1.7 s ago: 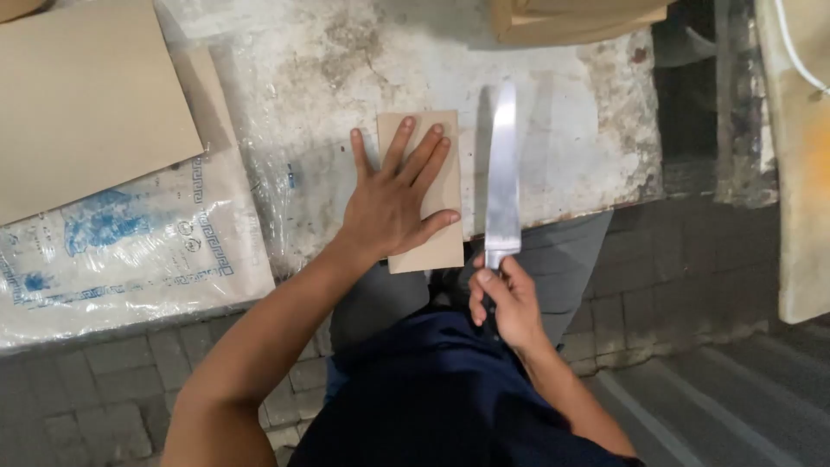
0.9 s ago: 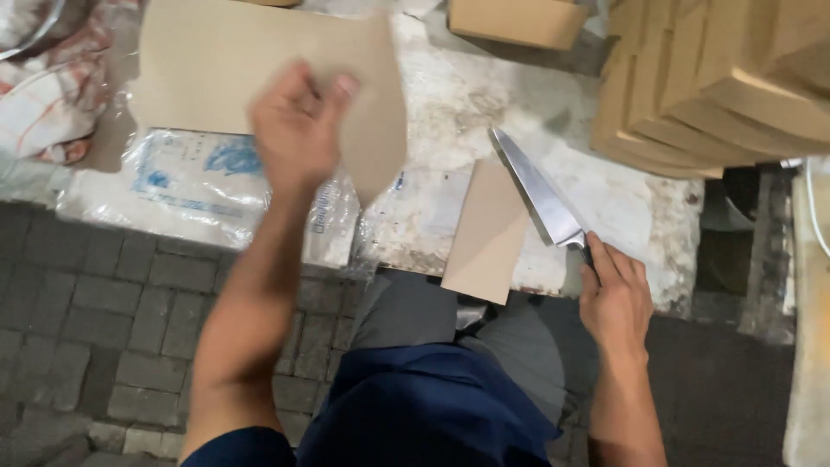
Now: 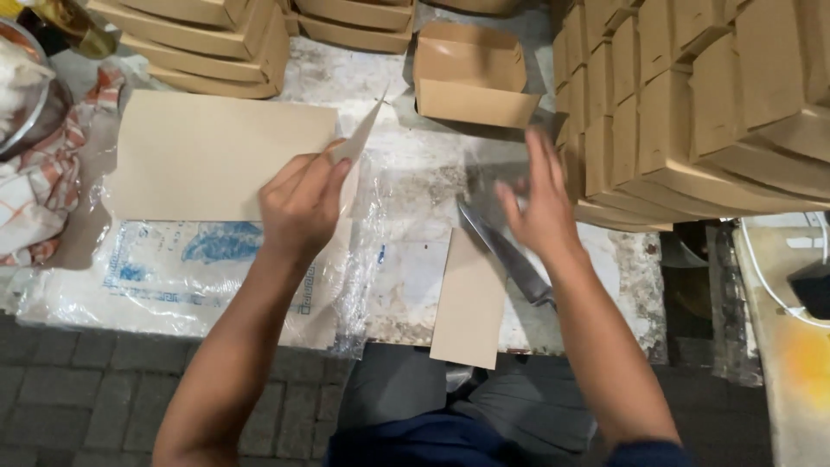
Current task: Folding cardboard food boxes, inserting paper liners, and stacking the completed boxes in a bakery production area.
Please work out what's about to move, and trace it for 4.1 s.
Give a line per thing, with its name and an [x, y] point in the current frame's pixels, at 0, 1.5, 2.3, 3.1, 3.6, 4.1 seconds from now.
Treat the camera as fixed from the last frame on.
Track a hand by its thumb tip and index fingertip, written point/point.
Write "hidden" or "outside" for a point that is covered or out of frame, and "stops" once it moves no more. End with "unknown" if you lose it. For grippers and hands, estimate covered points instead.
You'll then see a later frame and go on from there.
brown paper liner: [358, 145] [458, 199] [454, 194] stops
kraft cardboard food box: [473, 80] [461, 151] [457, 153] [446, 150] stops
left hand: [349, 161]/[345, 154] [415, 182]/[405, 165] [412, 211]/[407, 192] [408, 201]/[399, 198] [402, 204]/[398, 199] [400, 203]/[400, 195]
right hand: [502, 186]/[532, 132] [503, 210]/[515, 197] [505, 209]/[506, 195] [498, 198]/[500, 191] [503, 188]/[501, 181] [487, 204]/[485, 203]

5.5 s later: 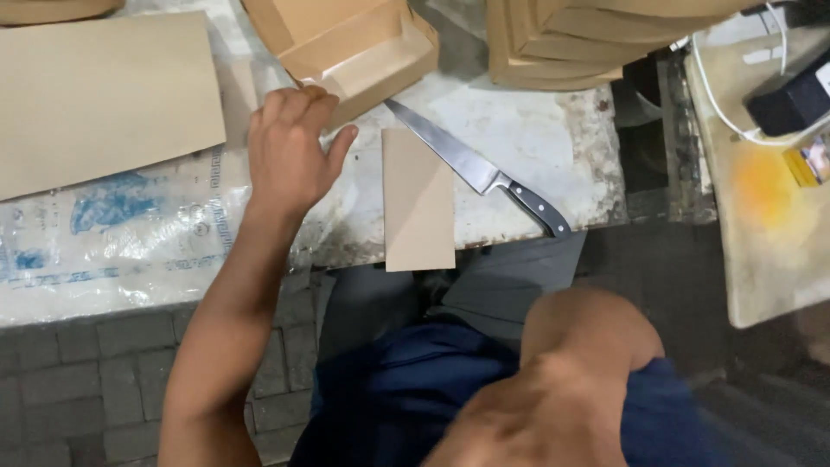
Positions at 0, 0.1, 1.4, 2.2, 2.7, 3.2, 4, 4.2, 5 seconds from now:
brown paper liner: [370, 67] [380, 71] [380, 129] hidden hidden hidden hidden hidden hidden
brown paper liner: [419, 200] [419, 200] [419, 200] [419, 200] [419, 200] [419, 200] [419, 200] [419, 200] [397, 184]
kraft cardboard food box: [348, 45] [358, 46] [363, 94] [340, 103] [346, 111] [424, 69] hidden hidden hidden
left hand: [351, 129]/[335, 102] [351, 132]/[338, 109] [334, 181]/[319, 115] [353, 188]/[334, 168] [372, 193]/[342, 162] [385, 196]/[302, 117] unknown
right hand: [527, 382]/[534, 396] [557, 417]/[567, 433] [394, 136]/[414, 79] [360, 165]/[354, 147] [353, 194]/[368, 144] [417, 250]/[425, 193] [429, 229]/[417, 227] [443, 230]/[433, 226] [505, 201]/[502, 174]

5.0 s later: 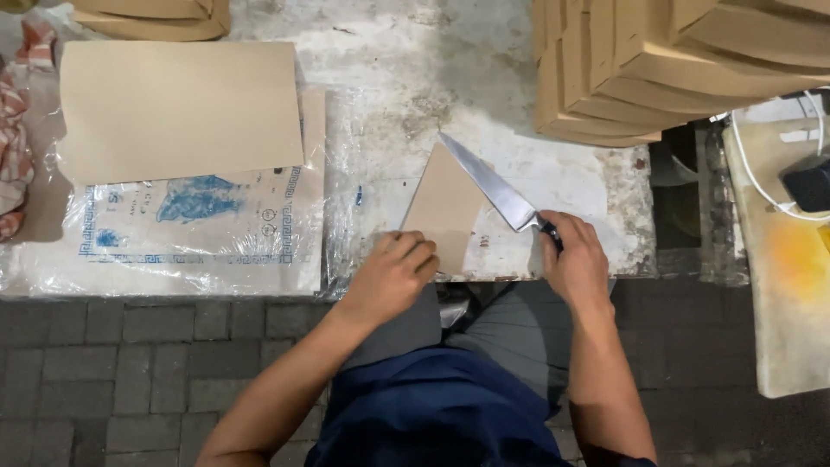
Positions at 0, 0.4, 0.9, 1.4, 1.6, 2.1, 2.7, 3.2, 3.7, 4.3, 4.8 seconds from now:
chef's knife with black handle: [514, 210] [561, 254] [537, 343] [537, 345] [531, 344] [489, 290] [501, 265] [514, 294] [510, 266] [561, 283] [537, 200]
brown paper liner: [442, 210] [414, 187] [433, 196] [446, 198] [456, 209] [460, 205] [465, 195] [480, 226] [480, 218] [481, 227] [446, 227]
left hand: [437, 268]/[432, 266] [357, 172]/[374, 151] [463, 269]/[451, 192] [464, 264]/[462, 205] [467, 270]/[467, 219] [491, 225]/[465, 177] [494, 231]/[475, 178] [500, 247]/[493, 192] [497, 240]/[491, 187] [494, 244]/[486, 192] [464, 283]/[461, 273]
right hand: [542, 239]/[542, 214] [564, 289]/[545, 292] [541, 382]/[541, 392] [537, 383]/[535, 393] [531, 381]/[529, 390] [483, 323]/[477, 335] [482, 294]/[473, 321] [492, 328]/[481, 356] [483, 307]/[472, 315] [543, 334]/[529, 322] [557, 235]/[560, 203]

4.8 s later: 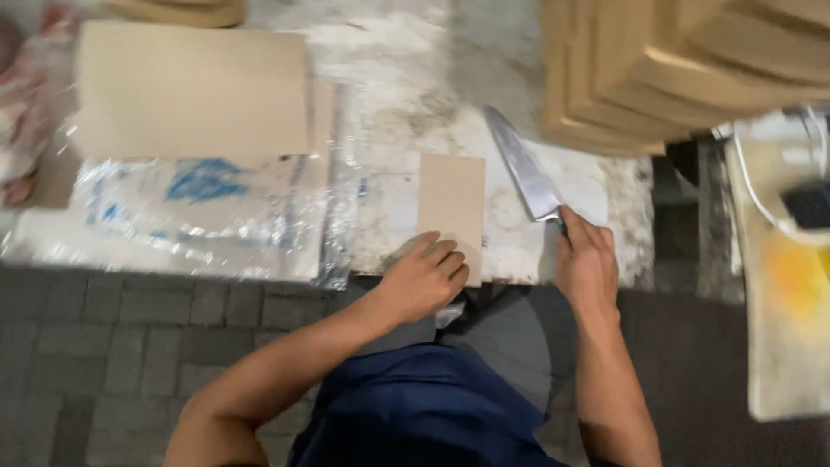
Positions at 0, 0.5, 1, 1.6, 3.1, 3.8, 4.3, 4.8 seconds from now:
chef's knife with black handle: [541, 198] [527, 178] [542, 183] stops
brown paper liner: [450, 218] [392, 166] [392, 166] [392, 166] [472, 218] [557, 180] [418, 117] [428, 162]
brown paper liner: hidden hidden hidden hidden [469, 257] [464, 269] [451, 286] [318, 3]
kraft cardboard food box: hidden hidden outside [444, 210] [356, 132] [381, 96] stops
left hand: [464, 278]/[462, 269] [323, 131]/[302, 105] outside [469, 233]/[457, 205] [370, 26]/[371, 22] [449, 315]/[474, 271] [416, 292]/[426, 280] [330, 21]/outside
right hand: [559, 237]/[564, 206] [549, 219]/[552, 193] [465, 274]/[458, 262] [469, 278]/[573, 168] [525, 249]/[521, 251] [602, 214]/[616, 214] [490, 118]/[502, 104] [491, 173]/[498, 160]

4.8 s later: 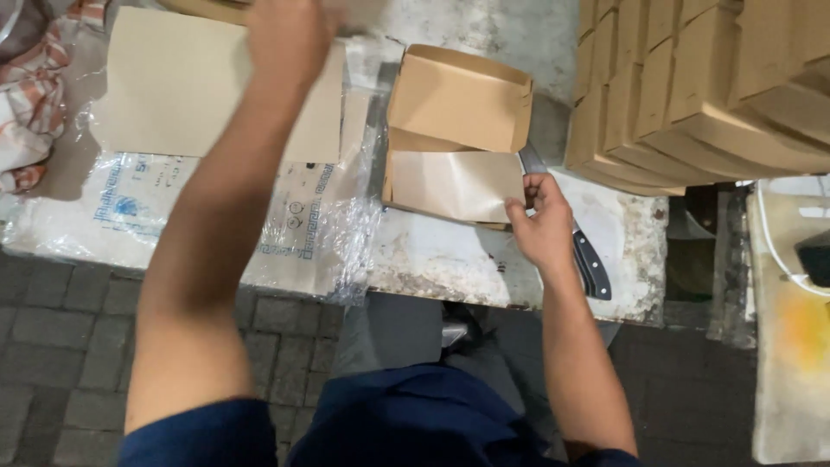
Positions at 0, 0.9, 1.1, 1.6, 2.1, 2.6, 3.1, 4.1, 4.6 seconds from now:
brown paper liner: [357, 16] [432, 42] stops
kraft cardboard food box: [458, 136] [472, 124] [471, 125] [472, 123] [470, 121] [469, 119] [468, 122] [475, 131] [465, 135]
left hand: [366, 34]/[320, 8] [386, 187]/[388, 170] [397, 200]/[386, 171] [413, 208]/[380, 176] [410, 208]/[380, 176] [395, 206]/[384, 167] [397, 206]/[379, 162] [387, 207]/[374, 176] [393, 216]/[378, 181]
right hand: [512, 200]/[520, 188] [507, 220]/[515, 211] [505, 222]/[511, 213] [508, 222]/[517, 214] [506, 219]/[516, 213] [510, 212]/[514, 207] [511, 211]/[518, 204] [497, 206]/[505, 197] [493, 207]/[501, 207]

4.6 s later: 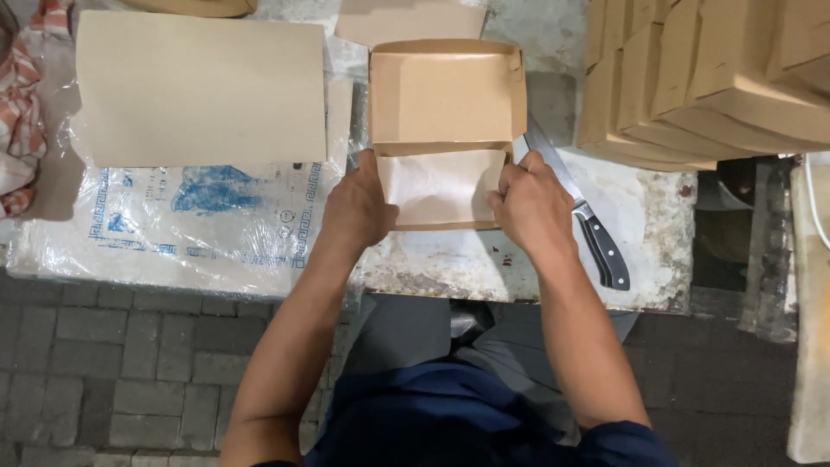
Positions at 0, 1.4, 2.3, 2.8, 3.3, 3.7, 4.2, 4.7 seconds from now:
brown paper liner: [441, 188] [442, 188] [436, 192] [440, 193] [438, 194] [442, 193] [439, 192] [452, 205]
kraft cardboard food box: [444, 139] [457, 139] [448, 141] [446, 145] [447, 145] [449, 145] [449, 148] [455, 153]
left hand: [390, 212]/[372, 176] [378, 204]/[370, 138] [392, 211]/[386, 180] [377, 217]/[384, 171] [378, 221]/[382, 171] [373, 201]/[379, 171] [364, 200]/[364, 199] [408, 220]/[397, 146]
right hand: [497, 196]/[506, 196] [493, 212]/[494, 183] [488, 218]/[493, 169] [497, 212]/[495, 173] [496, 220]/[496, 170] [500, 221]/[498, 170] [500, 216]/[502, 196] [505, 242]/[535, 176]

